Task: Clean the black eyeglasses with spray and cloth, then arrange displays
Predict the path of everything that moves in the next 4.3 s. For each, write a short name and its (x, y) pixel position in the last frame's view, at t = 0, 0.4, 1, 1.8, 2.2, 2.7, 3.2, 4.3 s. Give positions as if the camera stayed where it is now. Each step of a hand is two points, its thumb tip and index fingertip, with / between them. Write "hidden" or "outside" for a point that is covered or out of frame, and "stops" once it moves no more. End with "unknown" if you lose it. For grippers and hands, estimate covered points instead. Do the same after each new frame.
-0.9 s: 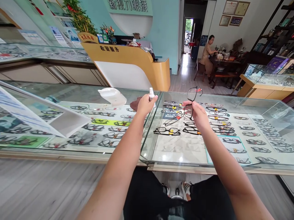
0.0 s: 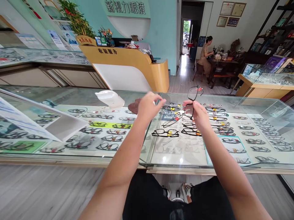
black eyeglasses: (192, 101) (191, 102) (191, 102) (186, 105) (186, 105) (190, 103) (196, 101) (196, 101)
beige cleaning cloth: hidden hidden hidden (174, 114) (174, 114) (180, 108) stops
left hand: (163, 100)/(161, 101) (172, 119)/(171, 119) (167, 116)/(167, 117) (173, 103)/(176, 96) (174, 103)/(180, 95) (174, 98)/(181, 100) (180, 104)/(182, 108) (174, 102)/(174, 102)
right hand: (192, 100)/(184, 103) (192, 100)/(184, 104) (192, 100)/(183, 104) (188, 104)/(178, 109) (188, 104)/(177, 108) (191, 102)/(181, 103) (197, 98)/(189, 99) (198, 97)/(190, 101)

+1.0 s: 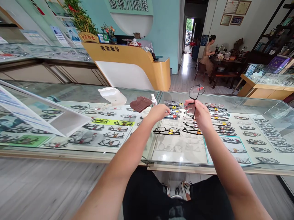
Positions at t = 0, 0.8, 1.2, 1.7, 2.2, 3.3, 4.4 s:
black eyeglasses: (193, 100) (188, 104) (189, 103) (192, 102) (199, 99) (199, 99) (199, 102)
beige cleaning cloth: hidden (175, 112) (176, 112) (182, 107) (182, 107) (181, 106) (187, 108)
left hand: (168, 114)/(169, 116) (175, 102)/(179, 94) (176, 101)/(183, 93) (176, 96)/(183, 99) (182, 103)/(184, 107) (177, 101)/(177, 101) (188, 116)/(188, 110)
right hand: (194, 99)/(186, 102) (191, 102)/(180, 107) (190, 102)/(180, 106) (193, 100)/(184, 102) (200, 97)/(191, 98) (201, 96)/(192, 100) (202, 96)/(194, 97)

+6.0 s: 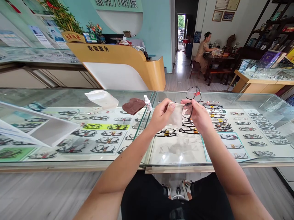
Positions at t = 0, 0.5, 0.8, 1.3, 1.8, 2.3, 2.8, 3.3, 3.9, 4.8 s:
black eyeglasses: (190, 101) (190, 100) (190, 100) (186, 102) (186, 102) (184, 103) (184, 105) (185, 103) (186, 103) (188, 103)
beige cleaning cloth: (175, 114) (182, 111) (183, 111) (179, 120) (179, 118) (178, 118) (178, 119) (179, 117) (182, 117) (175, 115)
left hand: (176, 103)/(171, 110) (182, 114)/(181, 116) (184, 112)/(178, 110) (188, 114)/(184, 117) (186, 118)/(184, 116) (187, 113)/(182, 113) (180, 106)/(176, 118) (187, 113)/(183, 112) (185, 113)/(184, 116) (170, 100)/(172, 112)
right hand: (190, 98)/(182, 102) (189, 100)/(180, 101) (189, 101)/(179, 102) (188, 101)/(176, 105) (188, 101)/(177, 105) (184, 103)/(172, 103) (185, 104)/(171, 106) (186, 101)/(173, 103) (188, 100)/(178, 102) (189, 100)/(181, 107)

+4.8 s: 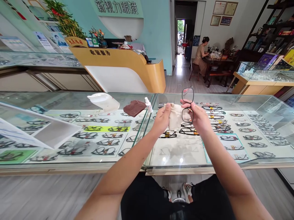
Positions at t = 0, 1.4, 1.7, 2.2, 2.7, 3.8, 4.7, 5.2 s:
black eyeglasses: (188, 105) (174, 111) (178, 112) (175, 113) (174, 113) (182, 110) (194, 89) (179, 51)
beige cleaning cloth: (175, 116) (171, 113) (171, 113) (171, 113) (171, 113) (167, 108) (165, 90) (158, 85)
right hand: (189, 102)/(182, 108) (175, 113)/(174, 125) (179, 110)/(179, 122) (177, 113)/(177, 126) (174, 114)/(174, 127) (183, 106)/(179, 116) (194, 80)/(193, 103) (199, 81)/(225, 35)

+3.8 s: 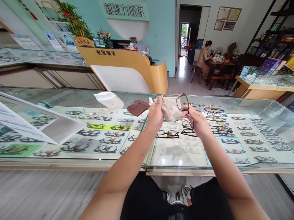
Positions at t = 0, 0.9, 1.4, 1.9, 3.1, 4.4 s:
black eyeglasses: (186, 111) (199, 91) (188, 55) (191, 57) (201, 70) (193, 60)
beige cleaning cloth: (170, 109) (171, 91) (165, 86) (156, 80) (169, 89) (162, 82)
left hand: (162, 93)/(166, 101) (191, 96)/(181, 67) unknown
right hand: (187, 107)/(182, 117) (200, 83)/(198, 105) (206, 84)/(232, 42) (213, 76)/(227, 49) (211, 66)/(207, 70) (210, 75)/(225, 54)

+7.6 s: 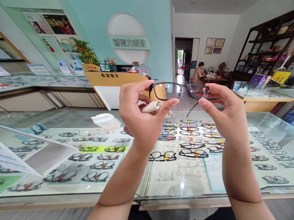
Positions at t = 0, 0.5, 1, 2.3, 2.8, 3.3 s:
black eyeglasses: (182, 90) (183, 84) (179, 86) (178, 87) (176, 85) (183, 90)
beige cleaning cloth: (156, 109) (160, 106) (162, 105) (160, 106) (161, 104) (163, 107)
left hand: (179, 100)/(155, 82) (174, 100)/(150, 71) (174, 96)/(150, 71) (175, 100)/(141, 71) (172, 95)/(142, 67) (179, 100)/(151, 72)
right hand: (198, 100)/(202, 86) (199, 97)/(214, 64) (193, 102)/(207, 72) (192, 99)/(208, 69) (199, 97)/(210, 66) (216, 90)/(204, 72)

